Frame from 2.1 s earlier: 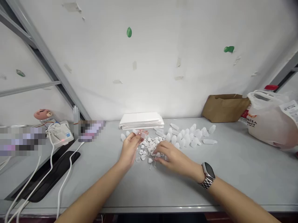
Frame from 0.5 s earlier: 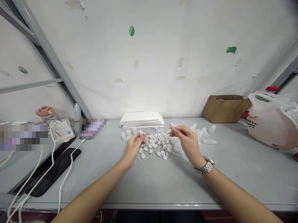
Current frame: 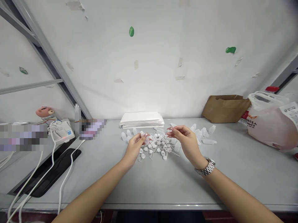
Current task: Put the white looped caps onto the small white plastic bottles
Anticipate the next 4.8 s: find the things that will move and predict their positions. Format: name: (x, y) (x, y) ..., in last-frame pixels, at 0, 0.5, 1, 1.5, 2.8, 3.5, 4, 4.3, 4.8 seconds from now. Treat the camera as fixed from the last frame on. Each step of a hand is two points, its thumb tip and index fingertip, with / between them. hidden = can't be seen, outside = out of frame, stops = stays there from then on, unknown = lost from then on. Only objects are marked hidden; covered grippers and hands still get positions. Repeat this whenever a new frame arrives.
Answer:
small white plastic bottle: (147, 139) (149, 141) (152, 145) (154, 146) (152, 141) (145, 137) stops
white looped cap: (169, 131) (168, 134) (162, 139) (161, 141) (158, 139) (145, 133) (145, 132) (145, 132) (147, 133)
left hand: (147, 134)/(149, 135) (154, 142)/(154, 141) (158, 149)/(157, 142) (158, 150)/(159, 141) (155, 144)/(154, 136) (149, 136)/(148, 134) (149, 136)/(148, 133) (149, 135)/(147, 132) (150, 138)/(148, 134)
right hand: (174, 128)/(173, 129) (172, 131)/(171, 130) (166, 137)/(166, 136) (166, 136)/(166, 136) (163, 141)/(160, 136) (179, 134)/(179, 136) (176, 134)/(171, 130) (170, 143)/(170, 145) (169, 138)/(168, 142)

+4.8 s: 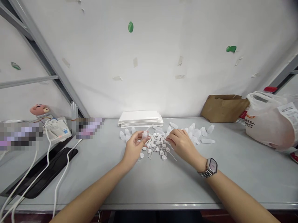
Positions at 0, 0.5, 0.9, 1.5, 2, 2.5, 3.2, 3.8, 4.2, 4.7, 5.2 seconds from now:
small white plastic bottle: (144, 136) (150, 142) (155, 146) (154, 146) (154, 147) (155, 148) (153, 148) (156, 148) (155, 148) (153, 147) (155, 148)
white looped cap: (146, 133) (156, 140) (160, 144) (158, 145) (158, 146) stops
left hand: (149, 137)/(147, 133) (152, 144)/(157, 140) (157, 149)/(159, 142) (156, 149)/(158, 141) (153, 149)/(157, 141) (152, 147)/(159, 141) (156, 151)/(156, 138) (157, 152)/(159, 137) (153, 150)/(157, 136) (153, 148)/(155, 134) (152, 149)/(159, 139)
right hand: (169, 137)/(167, 141) (170, 133)/(169, 136) (166, 140)/(163, 142) (163, 144)/(161, 140) (164, 147)/(159, 146) (161, 144)/(160, 146) (161, 145)/(160, 146) (161, 142)/(165, 153) (161, 149)/(162, 151) (160, 148)/(160, 147) (161, 147)/(162, 153)

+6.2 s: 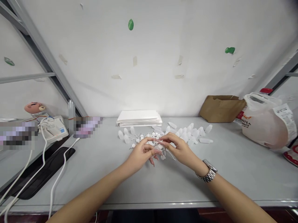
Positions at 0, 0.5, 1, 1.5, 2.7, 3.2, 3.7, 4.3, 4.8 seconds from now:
white looped cap: (157, 143) (159, 144) (156, 139) (155, 141) (153, 136) (153, 136) (154, 136) (154, 138) (154, 139)
left hand: (159, 149)/(157, 142) (160, 148)/(155, 143) (155, 142)/(154, 136) (152, 138)/(157, 141) (154, 142)/(151, 136) (154, 142)/(150, 137) (154, 143)/(151, 137) (155, 145)/(151, 138) (156, 144)/(152, 138)
right hand: (162, 142)/(159, 142) (162, 141)/(161, 136) (163, 142)/(159, 144) (165, 149)/(155, 148) (164, 143)/(157, 139) stops

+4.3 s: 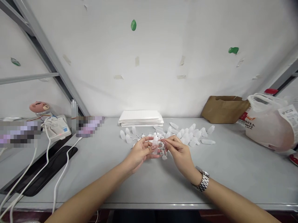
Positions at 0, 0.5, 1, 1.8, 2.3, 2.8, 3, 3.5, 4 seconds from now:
left hand: (157, 145)/(153, 139) (157, 145)/(153, 139) (159, 146)/(154, 140) (159, 145)/(152, 137) (158, 145)/(154, 137) (159, 146)/(158, 140) (158, 144)/(157, 140) stops

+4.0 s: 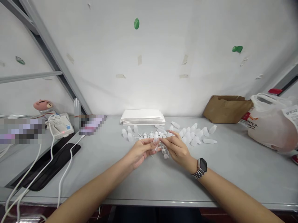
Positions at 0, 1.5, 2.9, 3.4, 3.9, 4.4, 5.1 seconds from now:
left hand: (158, 143)/(160, 141) (161, 145)/(156, 141) (158, 145)/(159, 136) (154, 143)/(159, 136) (154, 145)/(160, 137) (151, 143)/(158, 137) (151, 145)/(158, 140)
right hand: (167, 144)/(159, 139) (166, 149)/(156, 144) (171, 136)/(168, 132) (172, 139)/(164, 135) (171, 141)/(163, 136) (169, 141)/(162, 138) (170, 143)/(163, 145)

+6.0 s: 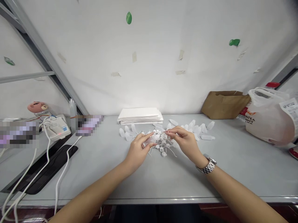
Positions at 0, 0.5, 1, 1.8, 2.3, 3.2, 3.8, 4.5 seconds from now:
right hand: (169, 132)/(166, 134) (168, 133)/(166, 135) (167, 136)/(164, 137) (167, 137)/(165, 137) (168, 135)/(165, 138) (168, 135)/(165, 138) (167, 134)/(165, 139) (167, 135)/(165, 141)

